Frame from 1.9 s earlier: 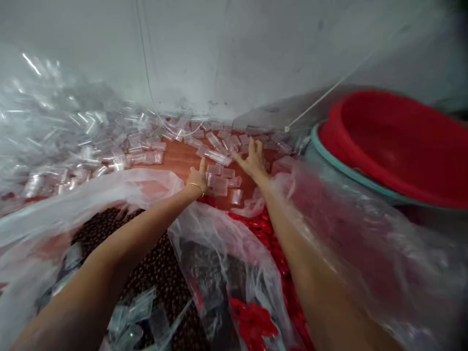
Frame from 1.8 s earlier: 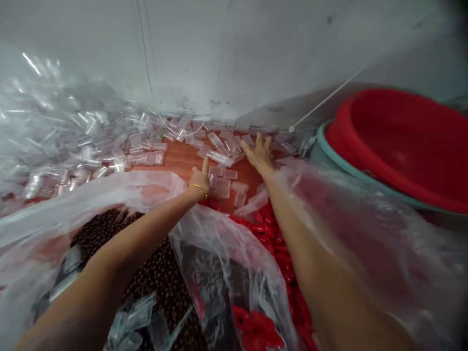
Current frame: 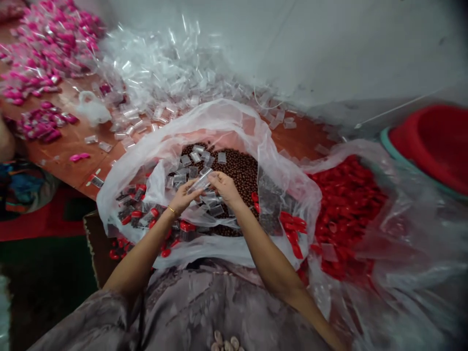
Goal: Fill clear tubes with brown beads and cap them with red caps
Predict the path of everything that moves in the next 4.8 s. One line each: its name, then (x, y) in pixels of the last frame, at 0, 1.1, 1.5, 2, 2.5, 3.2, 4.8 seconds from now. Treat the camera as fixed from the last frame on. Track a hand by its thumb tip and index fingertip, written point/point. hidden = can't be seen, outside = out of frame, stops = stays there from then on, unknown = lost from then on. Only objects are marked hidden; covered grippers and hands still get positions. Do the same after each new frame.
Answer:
clear tube: hidden hidden hidden hidden (225, 202) (237, 199) (241, 208)
red cap: hidden hidden hidden hidden (260, 199) (261, 190) (250, 201)
left hand: (203, 190)/(202, 179) (213, 214)/(212, 209) (204, 205)/(203, 201) (215, 220)/(213, 215) (228, 205)/(224, 212) (241, 202)/(238, 197) (252, 219)/(244, 211)
right hand: (208, 176)/(208, 177) (231, 170)/(237, 164) (248, 204)/(256, 198) (229, 185)/(233, 179) (260, 200)/(261, 198) (256, 190)/(253, 188) (258, 204)/(247, 196)

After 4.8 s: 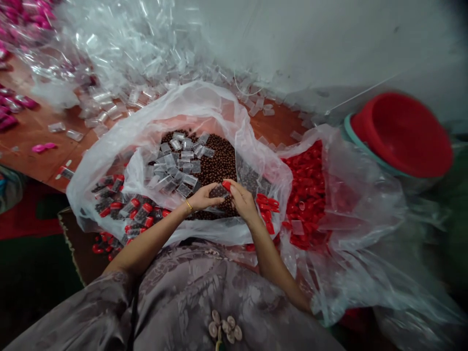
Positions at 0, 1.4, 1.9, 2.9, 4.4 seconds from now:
clear tube: (218, 192) (222, 201) hidden hidden hidden
red cap: (227, 185) (228, 200) (226, 220) hidden hidden
clear tube: hidden hidden hidden (192, 182) (220, 181)
red cap: hidden hidden hidden (272, 201) (239, 177)
left hand: (227, 201)/(222, 195) (227, 210)/(224, 209) (223, 225)/(222, 222) (189, 186)/(191, 184) (225, 186)/(224, 180)
right hand: (233, 187)/(224, 181) (251, 187)/(233, 189) (232, 194)/(223, 181) (271, 207)/(275, 203) (241, 182)/(235, 183)

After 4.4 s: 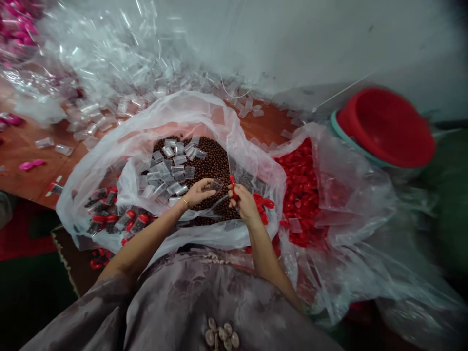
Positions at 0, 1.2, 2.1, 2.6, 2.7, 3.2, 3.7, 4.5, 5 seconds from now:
clear tube: (214, 186) (217, 192) (218, 204) (219, 208) (221, 208) (225, 218) (168, 216) hidden hidden
red cap: (233, 181) (225, 186) (222, 200) (224, 203) (226, 204) (231, 218) (175, 213) hidden hidden
red cap: hidden hidden hidden hidden hidden hidden hidden (223, 184) (211, 176)
left hand: (219, 191)/(218, 185) (223, 196)/(225, 193) (226, 212)/(223, 208) (226, 218)/(222, 216) (227, 217)/(222, 216) (224, 221)/(224, 214) (174, 220)/(170, 217) (199, 193)/(199, 194) (207, 188)/(204, 191)
right hand: (234, 186)/(229, 187) (231, 192)/(229, 186) (228, 201)/(222, 194) (226, 212)/(221, 197) (229, 214)/(223, 197) (230, 195)/(219, 191) (225, 198)/(222, 194) (222, 186)/(219, 182) (209, 177)/(208, 175)

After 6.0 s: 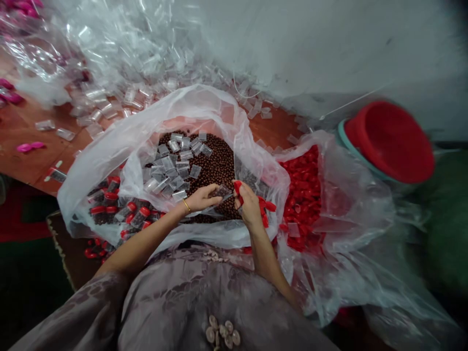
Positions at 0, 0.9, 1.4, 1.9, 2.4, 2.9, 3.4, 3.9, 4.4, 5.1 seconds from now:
clear tube: (222, 192) (225, 205) (171, 207) (117, 208) hidden hidden hidden hidden hidden hidden
red cap: (238, 185) (232, 203) (230, 221) (121, 203) hidden hidden hidden hidden hidden hidden
clear tube: hidden hidden hidden hidden hidden (200, 194) (201, 195) (202, 189) (218, 188) (221, 193)
red cap: hidden hidden hidden hidden (258, 213) (250, 200) (235, 183) (208, 177) (232, 181) (229, 190)
left hand: (224, 199)/(223, 195) (230, 215)/(228, 211) (226, 227)/(225, 222) (128, 208)/(116, 205) (180, 200)/(179, 196) (194, 189)/(196, 186) (206, 198)/(200, 200) (209, 189)/(205, 190) (222, 193)/(223, 186) (230, 199)/(226, 199)
right hand: (239, 186)/(231, 182) (244, 196)/(231, 196) (234, 194)/(223, 184) (265, 212)/(266, 212) (263, 215)/(261, 212) (247, 203)/(246, 199) (232, 187)/(231, 186) (208, 180)/(205, 179) (235, 185)/(227, 182) (232, 199)/(227, 185)

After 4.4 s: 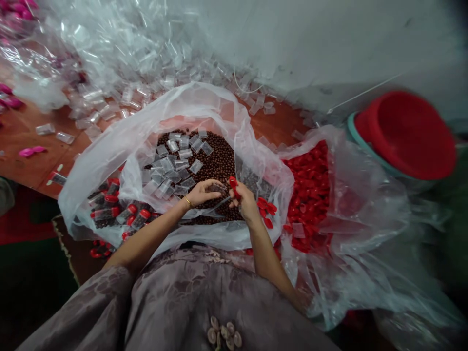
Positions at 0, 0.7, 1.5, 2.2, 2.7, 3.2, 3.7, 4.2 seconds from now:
clear tube: (219, 189) (221, 196) (227, 200) (223, 202) (230, 222) (129, 214) hidden hidden
red cap: (233, 182) (230, 192) (249, 194) (230, 199) (236, 222) (134, 209) hidden hidden
clear tube: hidden hidden hidden hidden hidden hidden (188, 184) (200, 194)
left hand: (222, 195)/(223, 187) (230, 202)/(226, 201) (236, 211)/(235, 202) (231, 210)/(229, 206) (230, 229)/(230, 221) (144, 215)/(137, 212) (179, 193)/(182, 191) (198, 194)/(200, 189)
right hand: (236, 186)/(228, 183) (233, 201)/(228, 187) (252, 203)/(248, 188) (235, 210)/(228, 196) (235, 193)/(224, 184) (260, 215)/(260, 214) (251, 216)/(254, 208) (258, 210)/(262, 209)

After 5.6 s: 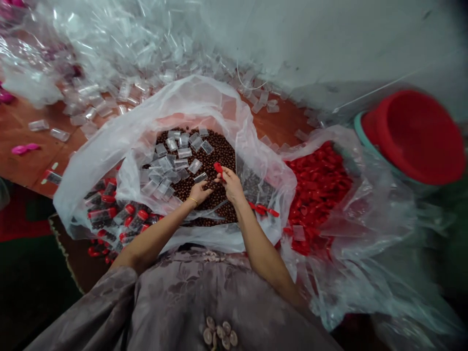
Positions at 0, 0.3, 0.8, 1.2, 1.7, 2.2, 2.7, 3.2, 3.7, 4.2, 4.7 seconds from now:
clear tube: (208, 185) (218, 188) (223, 198) (218, 198) (220, 202) (226, 218) (225, 229) (171, 222) (125, 217) hidden hidden
red cap: (218, 168) (238, 177) (235, 185) (227, 191) (230, 201) (234, 217) (232, 227) (225, 228) (129, 211) hidden hidden
clear tube: (200, 177) (200, 177) (200, 177) (200, 177) (200, 177) (200, 177) (200, 177) (200, 177) (200, 177) (195, 183) (190, 188)
red cap: hidden hidden hidden hidden hidden hidden (246, 211) (246, 211) (249, 206) (234, 199) (223, 171)
left hand: (214, 189)/(212, 187) (219, 192)/(220, 186) (223, 200)/(224, 196) (222, 202)/(223, 197) (230, 204)/(228, 206) (226, 223)/(227, 216) (224, 234)/(226, 228) (217, 229)/(219, 224) (138, 215)/(128, 216) (196, 189)/(207, 190) (196, 191)/(193, 196)
right hand: (223, 171)/(220, 168) (237, 181)/(235, 177) (236, 191)/(230, 193) (231, 197)/(225, 186) (229, 210)/(227, 194) (243, 193)/(226, 195) (235, 196)/(214, 188) (229, 202)/(221, 185) (248, 210)/(249, 203) (232, 201)/(233, 196) (220, 173)/(220, 169)

